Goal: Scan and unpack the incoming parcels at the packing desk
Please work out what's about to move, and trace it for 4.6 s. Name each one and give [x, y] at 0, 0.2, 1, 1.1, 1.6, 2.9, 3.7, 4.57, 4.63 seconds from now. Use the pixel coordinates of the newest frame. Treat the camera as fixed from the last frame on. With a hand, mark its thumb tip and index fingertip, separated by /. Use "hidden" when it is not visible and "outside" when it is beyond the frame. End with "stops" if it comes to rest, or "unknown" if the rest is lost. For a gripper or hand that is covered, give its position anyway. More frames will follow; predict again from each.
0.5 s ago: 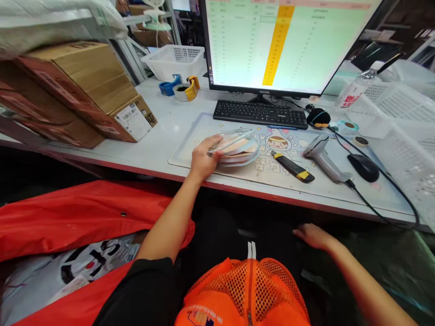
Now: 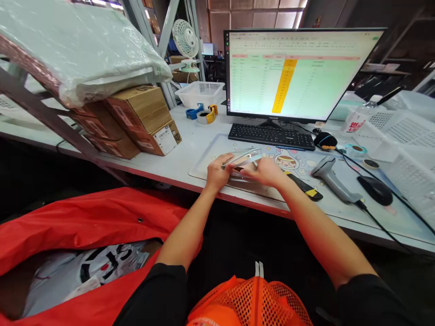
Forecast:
clear oval zip pouch: [242, 165] [242, 166] [235, 156] [233, 160] [236, 162] [236, 162] [237, 163] [244, 166] [244, 167]
beige bra pads: [245, 167] [247, 166] [269, 162] [285, 163] [269, 233] [274, 228] [298, 167] [244, 166] [244, 166]
left hand: [235, 164]/[235, 157] [237, 165]/[235, 158] [233, 160]/[226, 152] [239, 163]/[228, 151] [259, 232]/[277, 219] [263, 222]/[264, 212] [237, 172]/[231, 147] [245, 171]/[234, 154] [246, 172]/[234, 154]
right hand: [243, 170]/[249, 163] [248, 173]/[249, 168] [274, 167]/[273, 157] [277, 174]/[281, 166] [275, 254]/[264, 235] [301, 235]/[279, 220] [314, 159]/[324, 153] [260, 158]/[255, 161] [257, 162]/[254, 165]

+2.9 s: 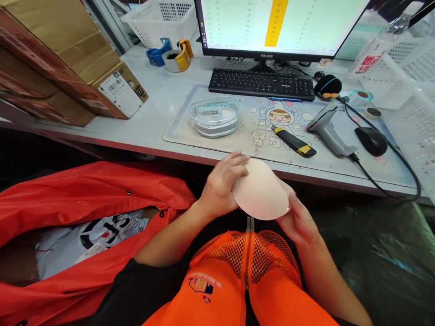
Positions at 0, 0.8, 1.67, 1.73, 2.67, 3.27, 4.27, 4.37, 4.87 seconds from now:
clear oval zip pouch: [214, 118] [220, 121] [229, 125] [229, 125] [225, 133] [247, 188] [249, 179] [249, 180] [258, 194]
beige bra pads: [260, 189] [291, 122] [230, 125] [231, 125] [226, 134] [248, 184] [250, 178] [249, 179] [261, 194]
left hand: [249, 185]/[249, 175] [221, 133]/[209, 99] [229, 130]/[214, 108] [230, 131]/[215, 109] [206, 131]/[194, 106] [227, 175]/[232, 143] [229, 168]/[231, 151] [228, 169]/[231, 152] [241, 179]/[245, 159]
right hand: [289, 194]/[267, 181] [313, 107]/[325, 100] [247, 112]/[242, 117] [243, 118]/[241, 123] [263, 142]/[261, 142] [280, 193]/[272, 169] [275, 190]/[273, 168] [274, 194]/[276, 170] [260, 165]/[251, 162]

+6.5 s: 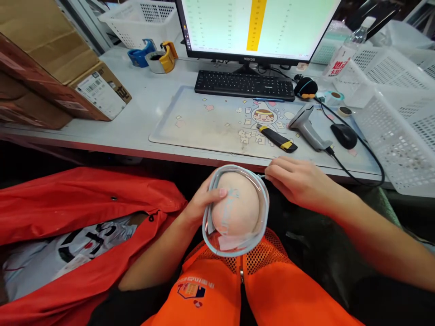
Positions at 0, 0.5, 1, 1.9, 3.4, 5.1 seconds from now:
clear oval zip pouch: [235, 211] [220, 156] [232, 133] stops
beige bra pads: [235, 206] [221, 155] [231, 130] stops
black computer mouse: [344, 135] [344, 135] [339, 133] [337, 135] [334, 137] hidden
left hand: [230, 195]/[237, 173] [208, 145]/[208, 138] [219, 101]/[218, 111] [220, 89]/[214, 82] [221, 91]/[213, 82] [222, 93]/[216, 85]
right hand: [268, 179]/[268, 184] [241, 198]/[245, 202] [335, 132]/[341, 122] [332, 139]/[339, 119] [330, 139]/[332, 131] unknown

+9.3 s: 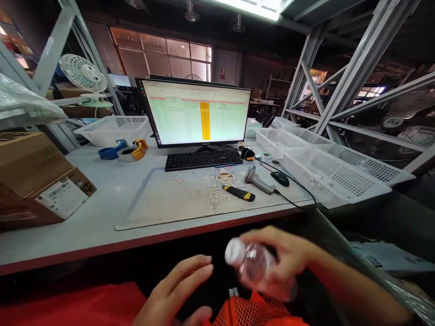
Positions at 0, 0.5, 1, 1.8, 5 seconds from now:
clear plastic water bottle: [264, 270] [242, 289] [229, 285] [238, 284] hidden
white bottle cap: [235, 252] [224, 283] [213, 279] [219, 279] hidden
left hand: [214, 314]/[225, 278] [220, 273]/[222, 284] [211, 258]/[211, 265] [218, 271]/[213, 287] unknown
right hand: [273, 281]/[242, 247] [245, 320]/[228, 270] [235, 306]/[220, 267] [241, 295]/[227, 267] unknown

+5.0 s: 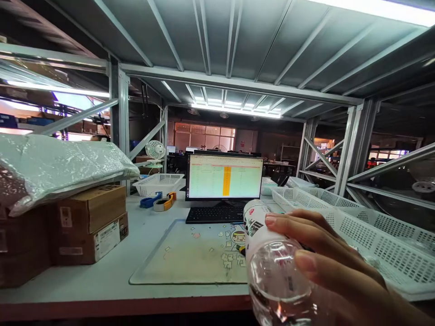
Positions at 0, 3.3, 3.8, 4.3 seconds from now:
clear plastic water bottle: [275, 263] hidden hidden outside

